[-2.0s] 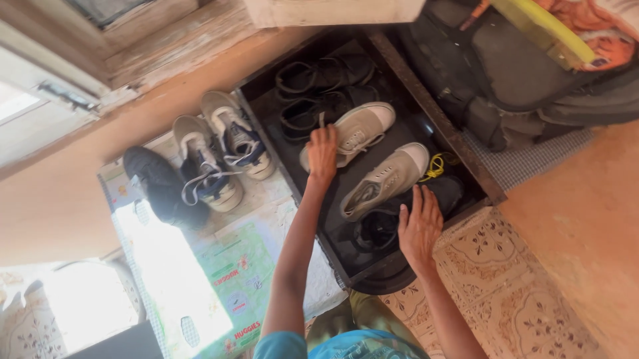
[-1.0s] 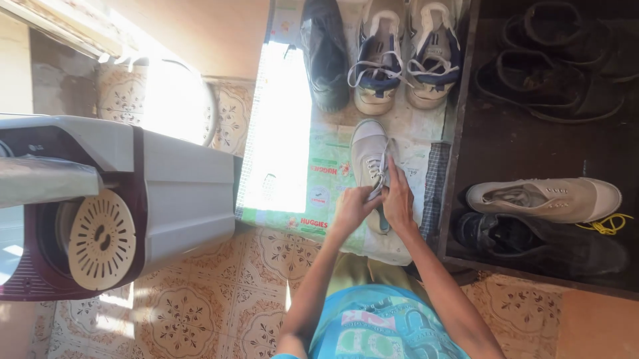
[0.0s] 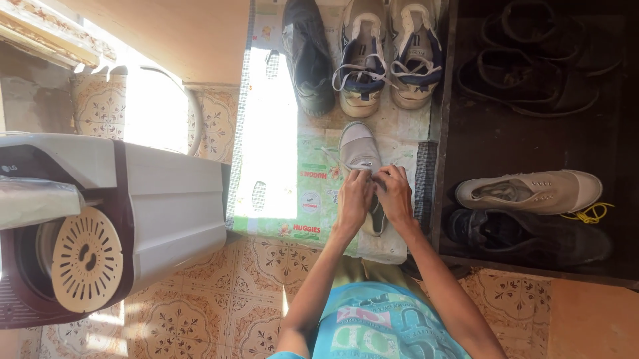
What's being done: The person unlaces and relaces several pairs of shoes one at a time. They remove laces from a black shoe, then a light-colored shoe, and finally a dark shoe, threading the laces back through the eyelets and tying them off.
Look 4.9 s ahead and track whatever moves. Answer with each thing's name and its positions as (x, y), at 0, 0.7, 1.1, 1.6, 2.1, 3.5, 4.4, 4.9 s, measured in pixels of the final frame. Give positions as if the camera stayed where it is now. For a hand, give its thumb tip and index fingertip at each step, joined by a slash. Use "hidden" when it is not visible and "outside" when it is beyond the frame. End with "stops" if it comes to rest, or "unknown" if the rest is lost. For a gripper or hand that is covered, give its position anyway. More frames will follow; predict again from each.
left hand: (371, 183)/(369, 174) (377, 191)/(376, 194) (373, 186)/(372, 175) (300, 158)/(303, 162) (363, 186)/(351, 160) (371, 186)/(375, 166) (365, 184)/(370, 169) (372, 184)/(374, 165)
right hand: (376, 186)/(375, 177) (386, 172)/(386, 169) (385, 170)/(385, 164) (404, 156)/(395, 170) (408, 143)/(402, 149) (384, 172)/(381, 174) (380, 180)/(380, 171) (381, 174)/(383, 166)

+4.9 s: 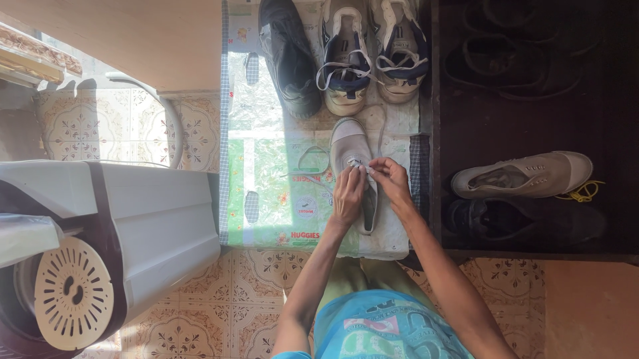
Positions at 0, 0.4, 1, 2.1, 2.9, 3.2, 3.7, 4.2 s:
beige canvas shoe: (354, 168) (355, 169) (353, 168) (354, 172) (350, 171) (352, 173) (348, 171) (340, 174)
white shoelace: (358, 166) (359, 168) (358, 168) (354, 169) (347, 169) (355, 167) (347, 171) (340, 171)
left hand: (362, 184)/(362, 166) (363, 185)/(362, 170) (365, 185)/(363, 178) (347, 179)/(345, 173) (339, 179)/(330, 160) (334, 176)/(331, 165) (345, 180)/(343, 178) (332, 177)/(332, 176)
right hand: (371, 172)/(372, 164) (372, 173)/(374, 167) (371, 174)/(373, 171) (370, 176)/(365, 170) (351, 180)/(347, 172) (360, 181)/(358, 172) (351, 181)/(351, 174) (341, 180)/(343, 175)

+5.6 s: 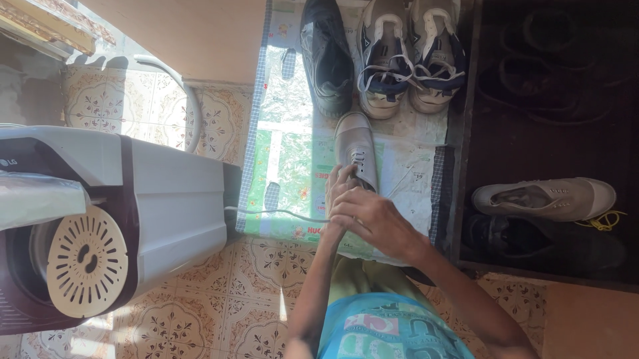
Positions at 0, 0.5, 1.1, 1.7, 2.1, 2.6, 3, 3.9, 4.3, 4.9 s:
white shoelace: (324, 218) (355, 168) (358, 167) (358, 164) (349, 175) (351, 183) (315, 190) (362, 164) (354, 186) (363, 163)
left hand: (360, 196)/(363, 187) (365, 230)/(361, 223) (356, 169)/(353, 159) (356, 172)/(356, 173) (324, 183)/(327, 193) (316, 212)/(319, 216) (258, 187)/(257, 192) (373, 183)/(372, 172) (307, 204)/(326, 222) (371, 177)/(368, 170)
right hand: (346, 222)/(346, 216) (370, 172)/(370, 165) (368, 171)/(368, 166) (366, 174)/(367, 157) (369, 173)/(367, 156) (378, 169)/(374, 155) (382, 165)/(381, 157) (376, 162)/(377, 159) stops

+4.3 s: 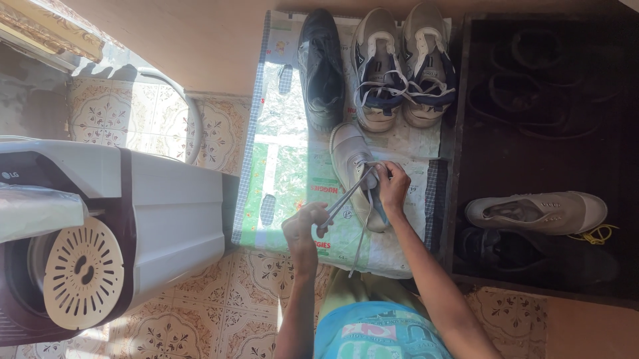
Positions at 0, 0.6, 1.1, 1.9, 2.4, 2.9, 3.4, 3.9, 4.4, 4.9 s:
white shoelace: (351, 189) (361, 169) (362, 167) (314, 209) (366, 160) (363, 173) (325, 216) (359, 184) (350, 186) (374, 191)
left hand: (306, 206)/(324, 224) (369, 182)/(366, 175) (362, 167)/(362, 171) (237, 242)/(251, 272) (365, 179)/(365, 162) (364, 187)/(364, 195) (276, 269)/(284, 285) (368, 181)/(369, 164) (365, 164)/(364, 167) (350, 175)/(352, 173)
right hand: (379, 164)/(381, 161) (375, 165)/(376, 161) (371, 170)/(369, 158) (382, 165)/(382, 155) (373, 167)/(372, 162) (379, 163)/(380, 158) (379, 161)/(380, 157) (378, 163)/(378, 155) (378, 166)/(375, 155) (357, 180)/(354, 158)

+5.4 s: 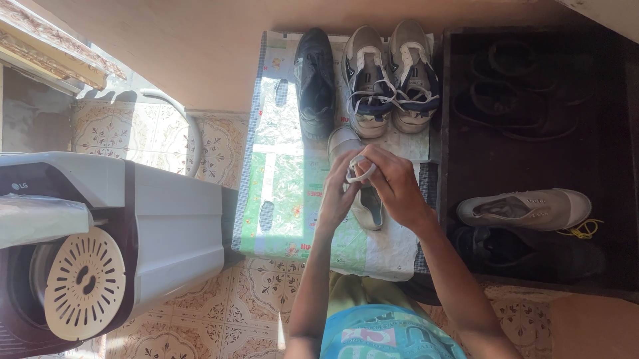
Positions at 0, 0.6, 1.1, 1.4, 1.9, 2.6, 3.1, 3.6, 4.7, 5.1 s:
beige canvas shoe: (356, 177) (356, 177) (356, 177) (355, 166) (374, 164) (530, 152) (514, 168) stops
white shoelace: (360, 170) (398, 161) (371, 190) (359, 190) (376, 189) (471, 168) (489, 167) (490, 158) (508, 194) (486, 170)
black leather shoe: (516, 111) (516, 111) (516, 111) (516, 111) (516, 111) (516, 111) (528, 117) (511, 132) (361, 188) (361, 188)
left hand: (361, 177)/(358, 155) (386, 178)/(395, 186) (365, 202)/(366, 189) (359, 196)/(357, 181) (371, 189)/(354, 175) (465, 146)/(501, 127) (485, 116)/(497, 102) (493, 119)/(491, 116) (348, 211)/(331, 182) (361, 198)/(346, 183)
right hand: (361, 162)/(366, 166) (384, 187)/(377, 176) (376, 206)/(373, 197) (364, 198)/(363, 195) (426, 198)/(429, 188) (489, 221)/(491, 219) (488, 224)/(495, 215) (535, 211)/(536, 199) (529, 177)/(541, 175) (461, 188)/(486, 171)

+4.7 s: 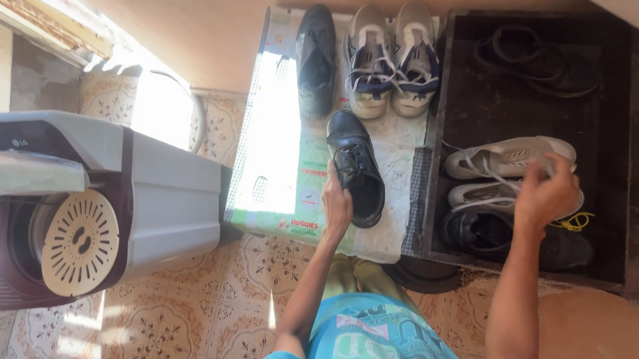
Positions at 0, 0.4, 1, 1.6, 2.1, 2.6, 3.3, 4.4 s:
white shoelace: (504, 182) (482, 156) (499, 180) stops
left hand: (342, 191)/(327, 161) (356, 179)/(342, 163) (338, 145)/(346, 152) (347, 174)/(341, 163) (306, 168)/(283, 158) (337, 171)/(342, 150) (360, 168)/(359, 159) (340, 184)/(340, 189)
right hand: (526, 164)/(537, 162) (454, 171)/(481, 155) (369, 178)/(368, 152) (359, 164)/(358, 160) (369, 175)/(381, 150) (367, 164)/(369, 153) (369, 166)/(373, 142) (370, 165)/(378, 139)

